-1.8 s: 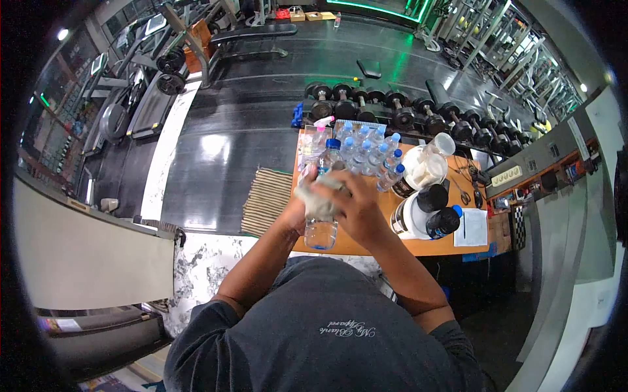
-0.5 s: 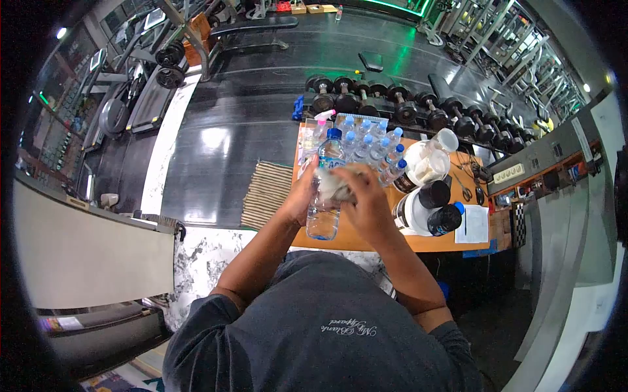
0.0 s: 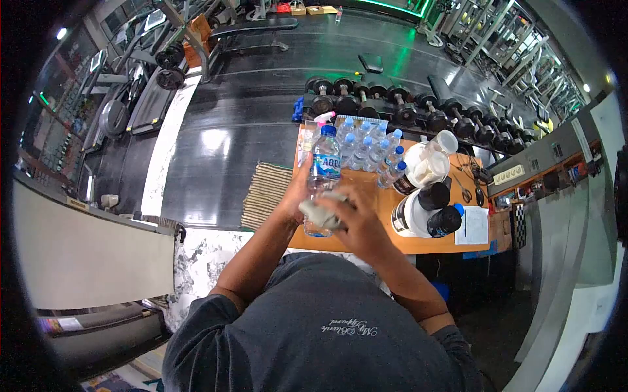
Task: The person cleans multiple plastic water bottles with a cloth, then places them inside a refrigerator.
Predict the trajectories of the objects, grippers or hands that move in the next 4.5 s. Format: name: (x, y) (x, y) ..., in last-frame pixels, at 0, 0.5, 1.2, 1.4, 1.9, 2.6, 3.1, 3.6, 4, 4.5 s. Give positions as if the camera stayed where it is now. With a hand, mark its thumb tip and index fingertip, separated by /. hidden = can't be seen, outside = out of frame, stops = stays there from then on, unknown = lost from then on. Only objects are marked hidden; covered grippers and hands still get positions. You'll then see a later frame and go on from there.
clear water bottle with dark blue cap: (323, 180) (319, 183) (335, 203) (327, 191) (323, 189) (325, 185) (321, 183) (326, 185) (335, 205) (326, 204)
gray-beige cleaning cloth: (323, 212) (353, 216) (361, 152) (321, 197) (319, 203) (335, 191) (328, 224) (335, 229) (366, 150) (346, 160)
left hand: (303, 152)/(333, 166) (315, 167)/(328, 174) (320, 174)/(348, 191) (303, 164)/(337, 177) (304, 162)/(338, 177) (308, 161)/(342, 172) (298, 157)/(333, 169) (309, 158)/(337, 170) (321, 173)/(352, 189) (313, 172)/(343, 189)
right hand: (331, 226)/(320, 200) (346, 226)/(355, 200) (362, 164)/(367, 139) (335, 203)/(322, 178) (330, 212)/(319, 186) (335, 205)/(336, 175) (332, 236)/(329, 208) (336, 242)/(338, 214) (370, 167)/(371, 137) (352, 174)/(349, 142)

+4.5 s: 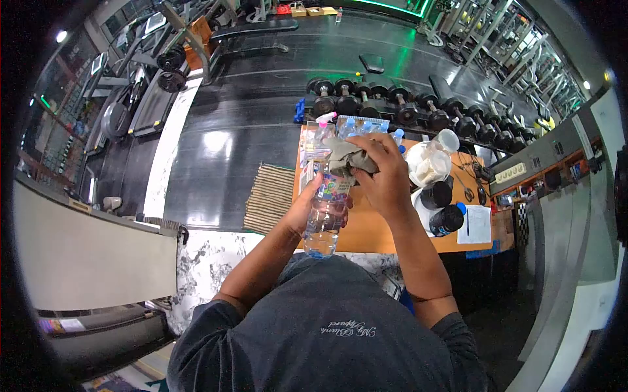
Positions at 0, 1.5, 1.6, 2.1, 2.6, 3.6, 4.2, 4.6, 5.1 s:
clear water bottle with dark blue cap: (329, 203) (321, 181) (323, 185) (320, 195) (313, 183) (312, 198) (303, 291) (264, 367) outside
gray-beige cleaning cloth: (347, 158) (345, 219) (355, 208) (319, 185) (307, 233) (366, 233) (275, 325) (231, 373) (187, 381)
left hand: (315, 171)/(345, 188) (312, 160)/(330, 166) (312, 160)/(335, 171) (302, 163)/(334, 175) (296, 158)/(325, 170) (300, 172)/(323, 181) (305, 268)/(320, 281) (265, 368)/(288, 363) (205, 384)/outside
right hand: (354, 172)/(351, 140) (346, 230)/(349, 199) (356, 217)/(360, 188) (322, 198)/(320, 169) (317, 240)/(306, 216) (353, 234)/(360, 216) (287, 300)/(319, 297) (249, 370)/(285, 375) (206, 388)/outside

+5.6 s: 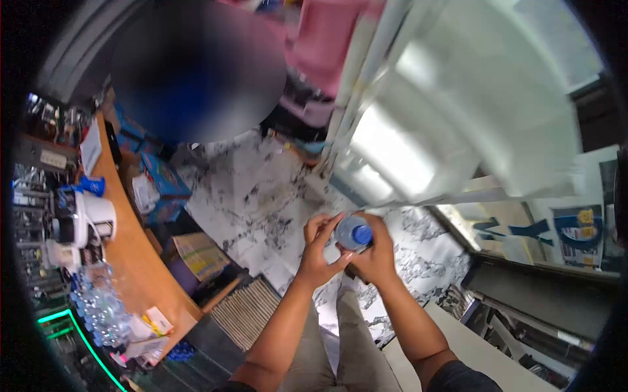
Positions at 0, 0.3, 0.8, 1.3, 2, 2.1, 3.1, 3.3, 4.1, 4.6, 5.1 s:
clear water bottle with dark blue cap: (351, 233) (347, 222) (368, 193) (395, 156) hidden hidden hidden hidden hidden hidden hidden
gray-beige cleaning cloth: (355, 273) (343, 248) (358, 220) (380, 191) (381, 178) (379, 178) outside outside (47, 277) (55, 281) (62, 286)
left hand: (353, 256)/(340, 217) (342, 239)/(330, 216) (354, 204)/(351, 187) (379, 170)/(379, 163) (373, 174)/(375, 164) (368, 174)/(366, 165) outside outside (73, 333)/(75, 325) (76, 316)/(80, 313) (91, 324)/(94, 323)
right hand: (340, 249)/(359, 215) (335, 230)/(350, 212) (355, 192)/(364, 184) (382, 169)/(386, 160) (384, 148)/(386, 152) (381, 152)/(387, 156) outside/(297, 386) outside (45, 283)/(46, 276) (56, 289)/(54, 279) (75, 289)/(72, 284)

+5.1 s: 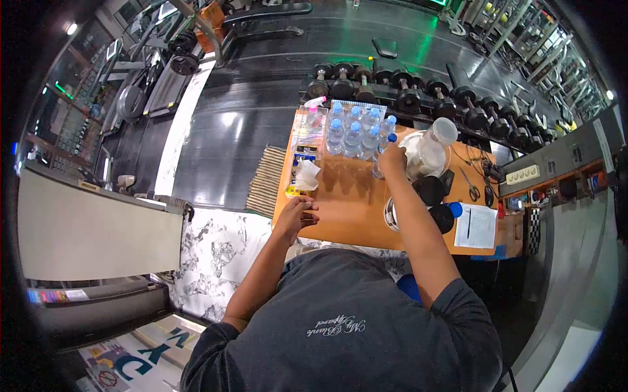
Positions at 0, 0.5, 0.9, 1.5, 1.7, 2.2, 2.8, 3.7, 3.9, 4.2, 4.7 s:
clear water bottle with dark blue cap: (381, 167) (371, 176) (343, 204) (323, 208) (312, 209) (313, 199) (319, 194) (321, 195) (322, 196) (317, 187) (314, 177)
gray-beige cleaning cloth: (381, 167) (376, 163) (371, 200) (336, 165) (303, 190) (310, 185) (338, 158) (305, 179) (298, 170) (308, 175) (286, 197)
left hand: (308, 202)/(310, 201) (318, 195)/(318, 193) (343, 224)/(348, 181) (318, 232)/(324, 205) (311, 231)/(320, 200) (311, 220)/(316, 190) (313, 209)/(323, 184) (299, 171)/(318, 175) (298, 164)/(321, 174) (288, 159)/(316, 169) (278, 147)/(312, 160)
right hand: (381, 153)/(390, 149) (372, 166)/(377, 159) (355, 193)/(360, 182) (328, 180)/(340, 149) (308, 209)/(291, 191) (306, 173)/(314, 155) (359, 142)/(354, 137) (305, 177)/(312, 161) (299, 161)/(309, 147) (309, 170)/(312, 149) (290, 195)/(289, 179)

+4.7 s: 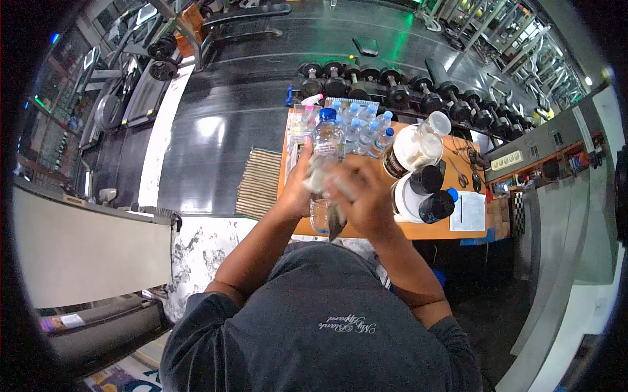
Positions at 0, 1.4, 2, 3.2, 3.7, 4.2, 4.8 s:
clear water bottle with dark blue cap: (327, 171) (323, 171) (320, 166) (328, 172) (327, 170) (325, 167) (318, 161)
gray-beige cleaning cloth: (329, 186) (318, 196) (328, 211) (342, 207) (324, 173) (319, 191) (326, 212)
right hand: (331, 185)/(332, 168) (326, 202)/(313, 187) (331, 214)/(320, 199) (353, 214)/(347, 191) (334, 180)/(318, 162) (323, 203)/(312, 181) (327, 222)/(314, 200)

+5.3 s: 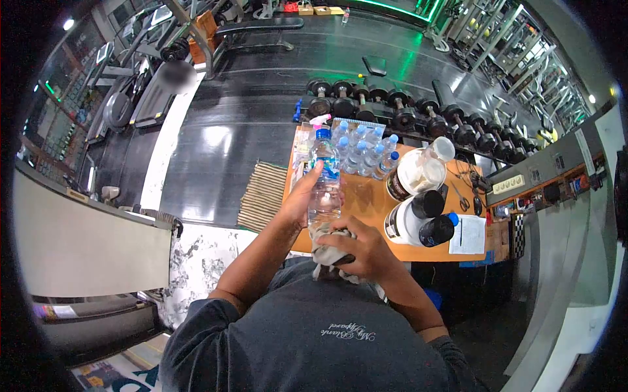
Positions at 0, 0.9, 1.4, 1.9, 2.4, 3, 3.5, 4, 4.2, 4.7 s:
clear water bottle with dark blue cap: (324, 186) (333, 206) (321, 194) (322, 183) (320, 182) (321, 189) (326, 201) (320, 189) (324, 195) (322, 189)
gray-beige cleaning cloth: (335, 254) (332, 175) (330, 202) (320, 228) (317, 244) (360, 215) (333, 164) (305, 222) (326, 196) (337, 223)
left hand: (315, 160)/(336, 176) (314, 171)/(344, 192) (298, 159)/(337, 175) (299, 150)/(336, 166) (289, 148)/(333, 162) (310, 157)/(335, 172) (314, 164)/(340, 173) (304, 155)/(334, 165) (307, 162)/(329, 172) (305, 152)/(337, 162)
right hand: (333, 264)/(321, 241) (340, 185)/(332, 165) (329, 210)/(328, 189) (321, 232)/(312, 215) (322, 256)/(310, 236) (371, 210)/(368, 187) (339, 173)/(328, 155) (313, 225)/(301, 210) (330, 201)/(324, 180) (334, 223)/(330, 200)

